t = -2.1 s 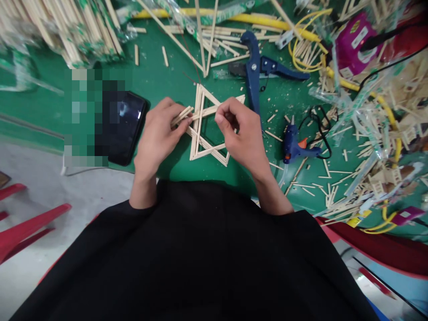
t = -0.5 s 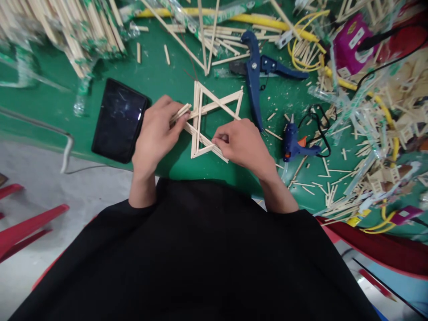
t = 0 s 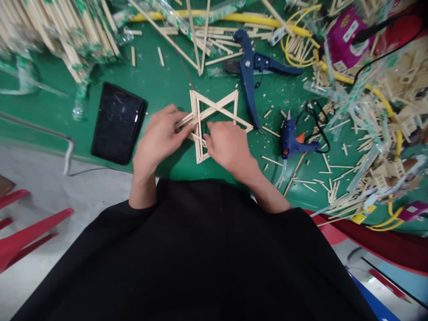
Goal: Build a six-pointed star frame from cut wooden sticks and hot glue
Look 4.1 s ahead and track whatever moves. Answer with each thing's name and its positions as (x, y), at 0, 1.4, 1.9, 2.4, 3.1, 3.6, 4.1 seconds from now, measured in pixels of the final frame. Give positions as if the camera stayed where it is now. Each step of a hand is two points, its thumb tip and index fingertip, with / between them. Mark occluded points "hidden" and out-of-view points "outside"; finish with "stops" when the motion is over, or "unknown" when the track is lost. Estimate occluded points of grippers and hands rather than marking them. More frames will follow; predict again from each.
small bunch of short wooden sticks: (185, 121) (183, 120) (184, 120) (185, 120) (182, 122) (174, 111) (207, 109)
left hand: (192, 126)/(190, 132) (193, 124)/(194, 125) (192, 124)/(192, 127) (193, 124)/(191, 128) (190, 127)/(189, 129) (188, 104)/(189, 104) (237, 102)/(219, 106)

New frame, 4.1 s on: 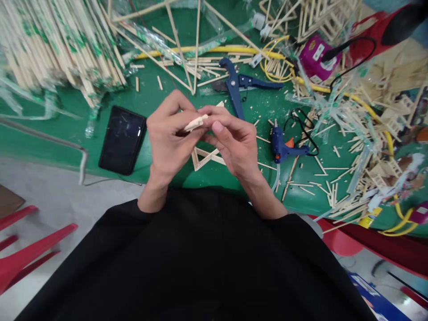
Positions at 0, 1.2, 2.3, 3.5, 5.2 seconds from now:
six-pointed wooden stick star frame: (207, 147) (207, 147) (152, 157) (170, 184) (177, 186)
small bunch of short wooden sticks: (195, 123) (158, 99) (159, 106) hidden hidden
left hand: (217, 117)/(207, 120) (168, 103)/(171, 98) (192, 131)/(189, 87) unknown
right hand: (208, 124)/(200, 127) (312, 80)/(357, 18) (240, 152)/(221, 132) (178, 124)/(193, 136) (198, 144)/(201, 162)

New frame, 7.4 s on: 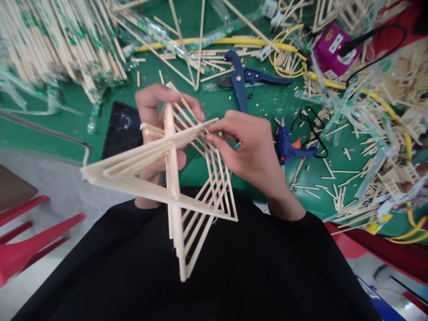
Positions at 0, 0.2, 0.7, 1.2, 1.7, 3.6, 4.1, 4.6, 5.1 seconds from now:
six-pointed wooden stick star frame: (179, 177) (179, 177) (166, 175) hidden hidden (197, 192) (201, 194) (190, 193) (200, 188)
small bunch of short wooden sticks: (150, 129) (151, 132) (142, 124) hidden hidden hidden (191, 149) (196, 151) (195, 147)
right hand: (208, 134)/(207, 140) (212, 127)/(212, 141) (239, 126)/(230, 136) (256, 102)/(255, 114) (225, 121)/(213, 128) (211, 156)/(221, 163) (236, 160)/(222, 160) (226, 157)/(221, 165) (231, 154)/(224, 163)

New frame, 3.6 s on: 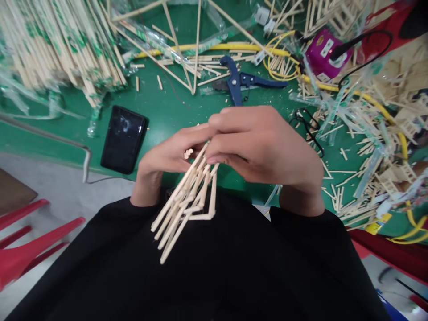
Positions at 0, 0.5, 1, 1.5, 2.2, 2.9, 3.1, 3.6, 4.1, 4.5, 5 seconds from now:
six-pointed wooden stick star frame: (191, 192) (195, 193) (184, 193) (193, 188) (202, 145) (203, 140) stops
small bunch of short wooden sticks: hidden (187, 151) (192, 153) (191, 148) (193, 119) (184, 103) (174, 94) (173, 101) stops
right hand: (204, 157)/(215, 163) (227, 160)/(215, 160) (219, 158)/(216, 165) (223, 155)/(218, 164) (409, 67)/(404, 64) (347, 62)/(353, 70) (261, 70)/(259, 93) (273, 76)/(258, 97) (251, 92)/(242, 87) (271, 91)/(277, 63) (223, 92)/(208, 100)

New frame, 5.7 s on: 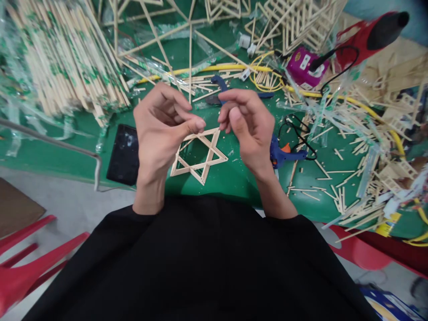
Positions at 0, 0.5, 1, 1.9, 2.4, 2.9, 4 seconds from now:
six-pointed wooden stick star frame: (197, 152) (197, 152) (193, 150) (190, 136) (184, 123) (179, 146) hidden
left hand: (216, 117)/(192, 114) (188, 117)/(187, 100) (180, 134)/(176, 127) (146, 140)/(144, 103) (162, 161)/(147, 102) (176, 117)/(173, 112) unknown
right hand: (232, 105)/(218, 98) (217, 109)/(216, 126) (266, 76)/(259, 54) (213, 150)/(220, 131) (220, 142)/(229, 125) (216, 166)/(226, 151) (213, 145)/(215, 155)

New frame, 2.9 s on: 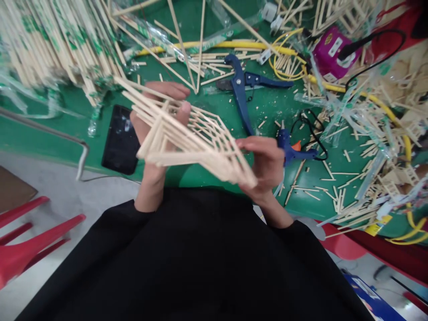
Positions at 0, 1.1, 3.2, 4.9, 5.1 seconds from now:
six-pointed wooden stick star frame: (191, 138) hidden hidden (151, 96) (155, 92)
right hand: (228, 163)/(244, 147) (225, 138)/(226, 149) (225, 195)/(224, 199) (200, 138)/(196, 125) (209, 138)/(201, 140)

